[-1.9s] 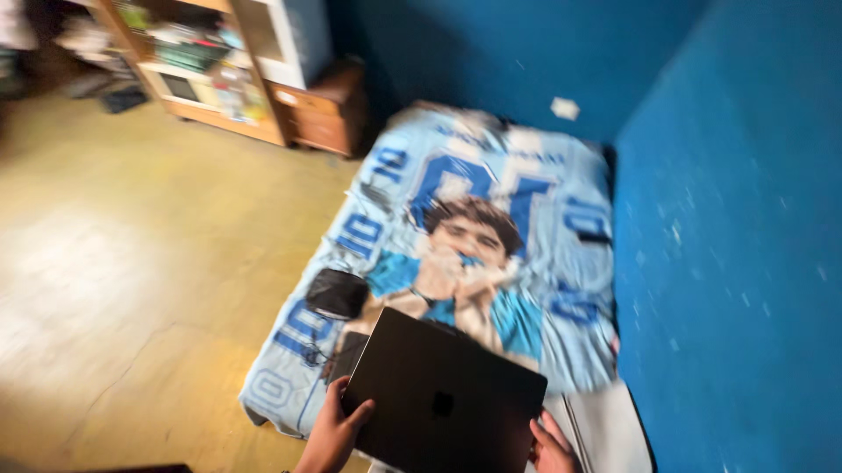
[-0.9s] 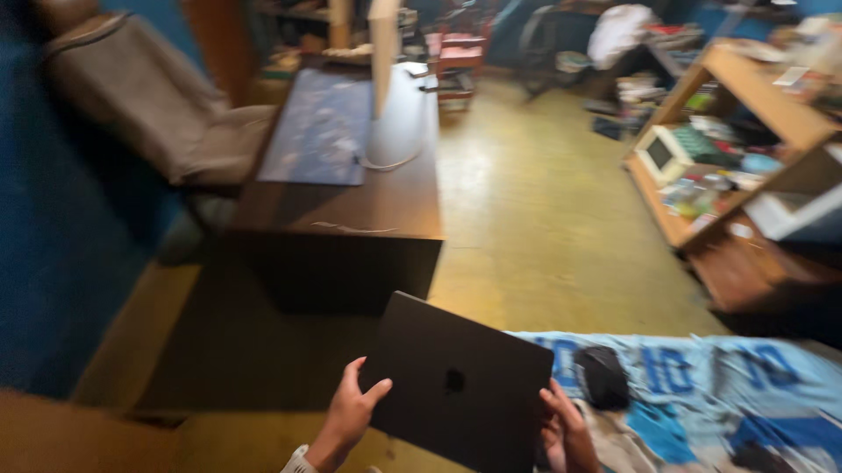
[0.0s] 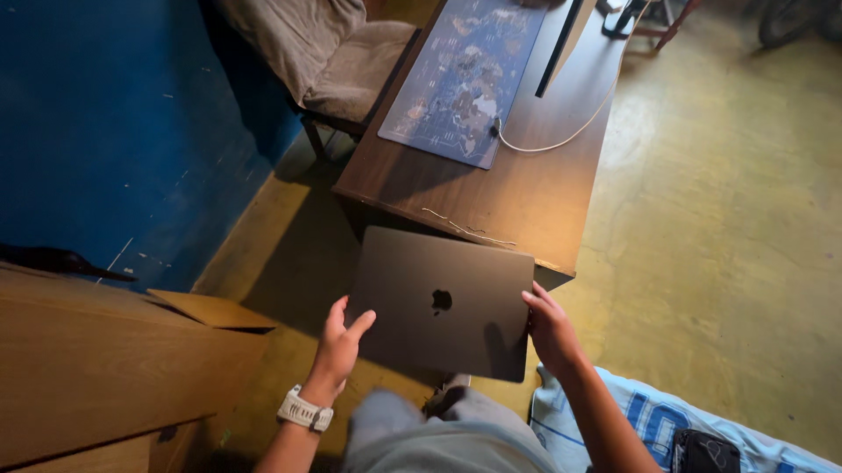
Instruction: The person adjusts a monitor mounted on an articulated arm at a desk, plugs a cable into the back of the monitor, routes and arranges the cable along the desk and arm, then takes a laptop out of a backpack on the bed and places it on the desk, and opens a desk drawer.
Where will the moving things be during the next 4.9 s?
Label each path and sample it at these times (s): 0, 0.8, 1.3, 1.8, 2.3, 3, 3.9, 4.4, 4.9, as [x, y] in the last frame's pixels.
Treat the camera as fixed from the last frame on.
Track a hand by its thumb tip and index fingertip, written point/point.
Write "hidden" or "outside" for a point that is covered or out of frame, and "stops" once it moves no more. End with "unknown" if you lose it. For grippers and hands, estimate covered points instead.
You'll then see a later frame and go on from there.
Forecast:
dark gray Apple laptop: [442, 302] [472, 242] [491, 231] [483, 230] [481, 231] [520, 153] stops
left hand: [371, 313]/[359, 294] [412, 209]/[403, 196] [452, 195]/[440, 187] [456, 202]/[432, 190] [453, 212]/[426, 196] [478, 236]/[488, 222] [477, 312]/[484, 309] [482, 304]/[486, 301] [467, 268]/[471, 266]
right hand: [528, 296]/[514, 281] [543, 221]/[532, 220] [564, 210]/[551, 214] [555, 207]/[546, 218] [552, 206]/[550, 215] [517, 372]/[523, 377] [504, 456]/[507, 456] [509, 445]/[512, 444] [521, 399]/[523, 398]

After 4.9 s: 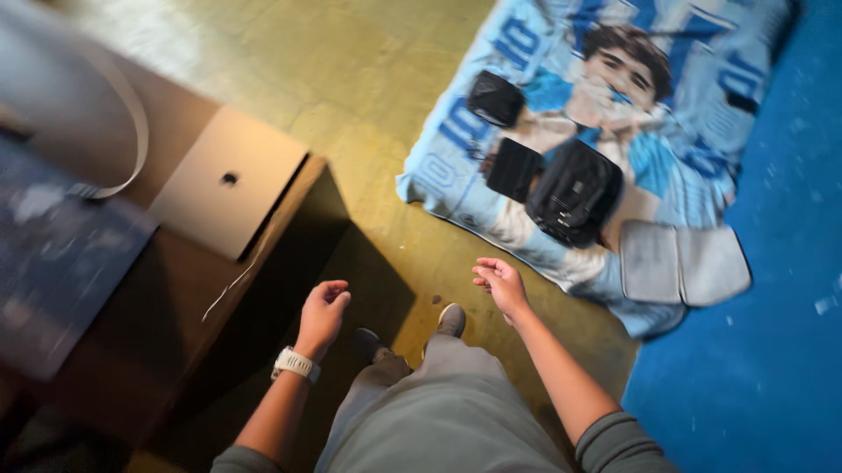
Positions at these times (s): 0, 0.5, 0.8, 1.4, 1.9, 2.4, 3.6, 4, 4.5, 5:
wooden desk drawer: hidden hidden hidden hidden [91, 403] [82, 400] outside stops
left hand: [346, 296]/[344, 288] [198, 417]/[192, 413] outside [76, 443]/[96, 432] [61, 417]/[91, 399] [55, 431]/[91, 409] outside outside outside outside
right hand: [481, 270]/[478, 264] [343, 284]/[338, 278] [245, 344]/[239, 337] [85, 443]/[68, 426] [38, 452]/[9, 423] [40, 450]/[12, 423] [44, 436]/[14, 409] stops

